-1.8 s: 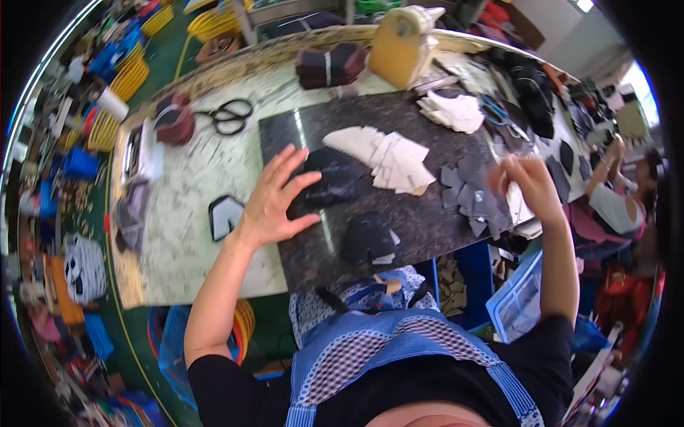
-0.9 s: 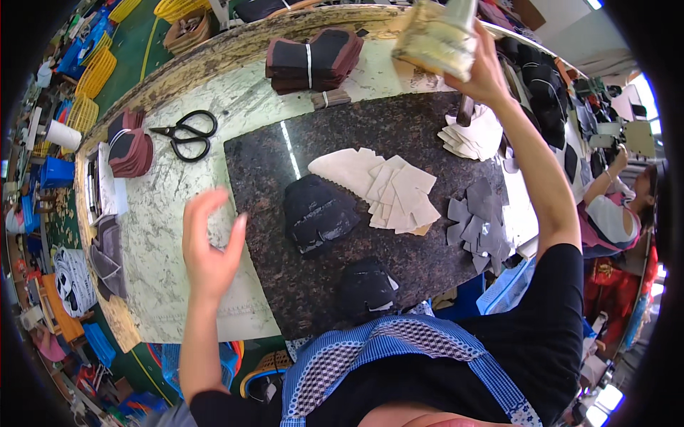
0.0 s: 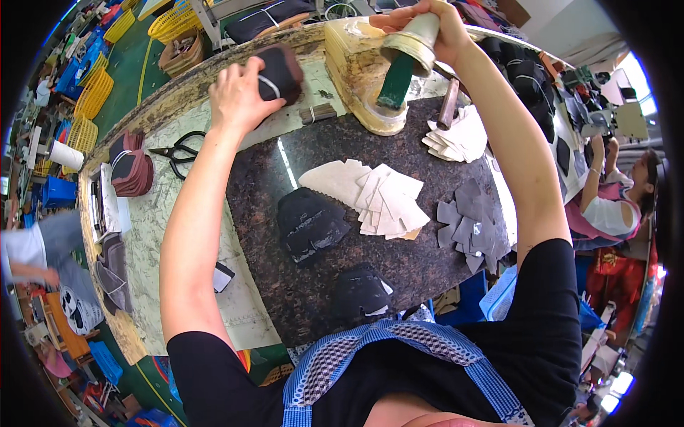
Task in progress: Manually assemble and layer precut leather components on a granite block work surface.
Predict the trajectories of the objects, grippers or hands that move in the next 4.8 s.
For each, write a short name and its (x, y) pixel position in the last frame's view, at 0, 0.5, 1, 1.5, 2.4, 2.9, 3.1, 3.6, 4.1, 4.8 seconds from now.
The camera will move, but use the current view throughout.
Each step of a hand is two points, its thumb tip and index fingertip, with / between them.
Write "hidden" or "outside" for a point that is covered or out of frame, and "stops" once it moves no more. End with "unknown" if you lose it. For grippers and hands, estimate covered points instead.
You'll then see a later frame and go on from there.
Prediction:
green glue brush: (395, 83) (395, 83) (389, 76) (407, 139) (438, 99) (378, 115) stops
tied bundle of black and maroon leather: (271, 77) (244, 99) stops
black leather piece: hidden hidden hidden hidden hidden (298, 225) (312, 229) (229, 203) stops
grey notched leather piece: hidden hidden hidden hidden hidden hidden hidden hidden (468, 194) (506, 182)
left hand: (279, 102)/(263, 67) (299, 211)/(307, 186) (300, 222)/(291, 195) (294, 213)/(292, 215) (276, 219)/(273, 214) (283, 245)/(285, 249) (277, 275)/(280, 275) (319, 272)/(330, 242) (438, 292)/(454, 262) (457, 276)/(459, 235)
right hand: (417, 10)/(386, 16) outside (385, 75)/(402, 76) (431, 125)/(425, 136) (453, 91)/(447, 95) (342, 243)/(335, 226) (350, 235)/(349, 229) (366, 219)/(377, 206) (484, 205)/(494, 188) (507, 174)/(503, 169)

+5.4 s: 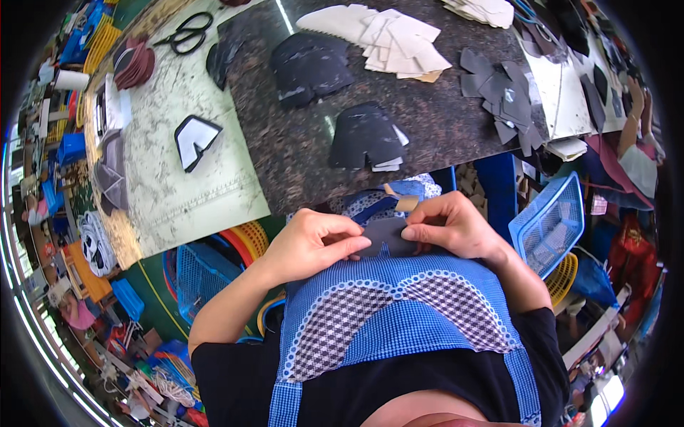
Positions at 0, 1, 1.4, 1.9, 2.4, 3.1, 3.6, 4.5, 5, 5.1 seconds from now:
grey notched leather piece: (386, 238) (369, 145) (369, 145) (369, 145) (369, 145) (369, 145) hidden hidden hidden hidden
white notched adhesive patch: hidden (400, 34) (430, 11) (403, 98) (420, 218) (353, 237) (361, 145) (357, 144) hidden hidden
black leather piece: hidden hidden hidden hidden hidden hidden hidden (292, 60) (318, 88) (323, 95)
left hand: (365, 242)/(355, 243) (399, 90)/(393, 64) (403, 92)/(394, 66) (399, 93)/(397, 91) (406, 204)/(422, 130) (335, 239)/(319, 238) (349, 148)/(343, 132) (310, 119)/(299, 96) (385, 116)/(387, 103) (452, 157)/(463, 128)
right hand: (406, 235)/(406, 236) (412, 45)/(411, 19) (448, 13)/(450, 11) (426, 77)/(416, 74) (421, 192)/(421, 208) (493, 213)/(502, 213) (377, 146)/(398, 162) (306, 58)/(317, 54) (497, 115)/(498, 106) (542, 101)/(545, 95)

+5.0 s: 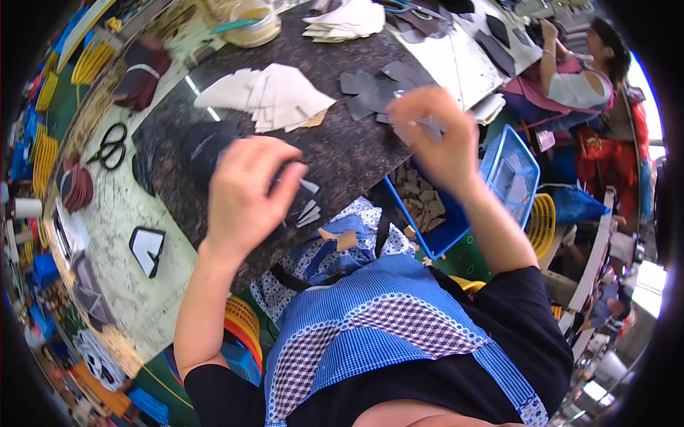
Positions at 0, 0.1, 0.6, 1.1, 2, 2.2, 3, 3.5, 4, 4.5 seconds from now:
black leather piece: (232, 162) (238, 167) (275, 194) (275, 194) (275, 194) (275, 194) (275, 194) (275, 194) (275, 194) hidden
grey notched leather piece: hidden hidden (395, 76) (391, 48) (322, 92) (317, 111) (302, 222) (273, 206) stops
left hand: (293, 168)/(291, 156) (371, 179)/(371, 147) (395, 165)/(391, 122) (401, 175)/(392, 122) (335, 150)/(331, 131) (318, 145)/(318, 132) (329, 257)/(305, 251) (269, 218)/(273, 237) (259, 215)/(249, 233) (297, 130)/(267, 76)
right hand: (398, 121)/(396, 112) (444, 83)/(446, 76) (409, 61)/(418, 55) (409, 45)/(408, 49) (348, 72)/(338, 79) (340, 87)/(330, 85) (331, 230)/(337, 235) (296, 195)/(313, 197) (314, 174)/(338, 168) (303, 93)/(301, 72)

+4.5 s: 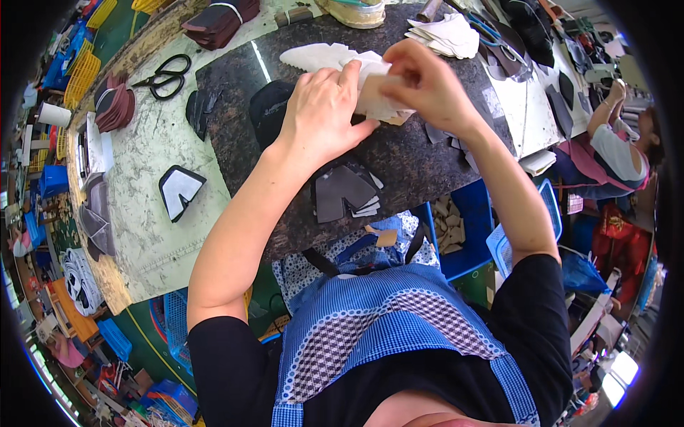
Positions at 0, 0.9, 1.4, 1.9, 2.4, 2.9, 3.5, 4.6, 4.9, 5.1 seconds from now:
white notched adhesive patch: (379, 96) (380, 282) (380, 275) (373, 253) (346, 278) (360, 235) (342, 188) hidden hidden hidden
grey notched leather piece: hidden hidden hidden hidden hidden hidden hidden (480, 116) (512, 104) (436, 190)
left hand: (370, 124)/(358, 62) (391, 269)/(387, 235) (358, 302)/(370, 308) (354, 284)/(369, 293) (325, 278)/(315, 276) (339, 241)/(331, 224) (323, 197)/(312, 181) (426, 182)/(431, 147) (445, 188)/(447, 142) (422, 214)/(414, 177)
right hand: (390, 91)/(392, 70) (406, 267)/(410, 270) (450, 195)/(450, 211) (393, 268)/(384, 250) (467, 223)/(464, 226) (384, 240)/(398, 246) (363, 176)/(398, 175) (479, 113)/(487, 101) (517, 93)/(515, 91) (460, 164)/(461, 153)

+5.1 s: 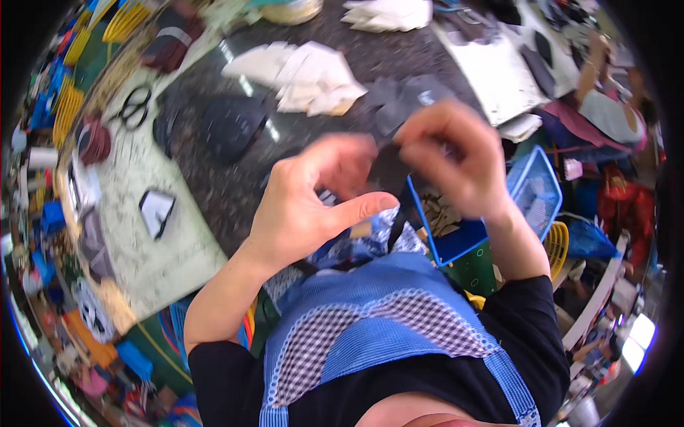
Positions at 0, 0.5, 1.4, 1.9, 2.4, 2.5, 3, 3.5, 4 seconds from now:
grey notched leather piece: (389, 171) (290, 192) (285, 188) (285, 188) (285, 188) (285, 188) (285, 188) (285, 188) hidden
white notched adhesive patch: hidden hidden (329, 68) (325, 139) (345, 239) (346, 232) (313, 295) (296, 201) (300, 179)
left hand: (382, 198)/(370, 159) (279, 190)/(279, 204) (335, 125)/(324, 95) (310, 124)/(310, 121) (337, 223)/(335, 171) (341, 232)/(343, 193) (297, 311)/(289, 318) (285, 211)/(270, 195) (287, 185)/(258, 166)
right hand: (417, 138)/(417, 126) (309, 180)/(332, 186) (349, 52)/(365, 44) (335, 107)/(329, 115) (346, 212)/(357, 233) (349, 214)/(361, 234) (473, 194)/(466, 194) (316, 206)/(343, 216) (320, 172)/(357, 162)

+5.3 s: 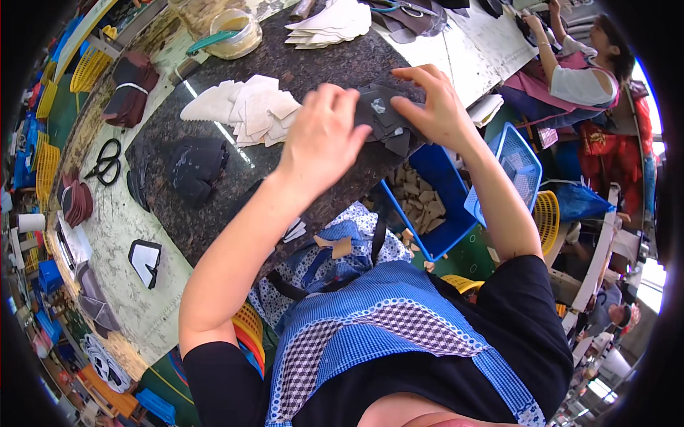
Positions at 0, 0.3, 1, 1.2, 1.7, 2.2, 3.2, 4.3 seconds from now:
pile of grey leather pieces: (387, 113) (395, 115) (380, 103) (381, 102) (353, 85) (335, 91) (297, 131) (297, 131)
grey notched leather piece: hidden hidden hidden (401, 116) (398, 104) (272, 184) (268, 214) (271, 194)
left hand: (366, 139)/(357, 103) (367, 134)/(370, 98) (342, 81)/(331, 44) (360, 128)/(371, 99) (389, 134)/(377, 113) (264, 201)/(263, 194) (255, 226)/(256, 245) (208, 168)/(209, 162)
right hand: (398, 105)/(398, 81) (412, 96)/(413, 91) (411, 97)/(406, 82) (413, 107)/(409, 89) (421, 89)/(418, 85) (351, 70)/(342, 68) (273, 209)/(292, 213) (301, 168)/(277, 121)

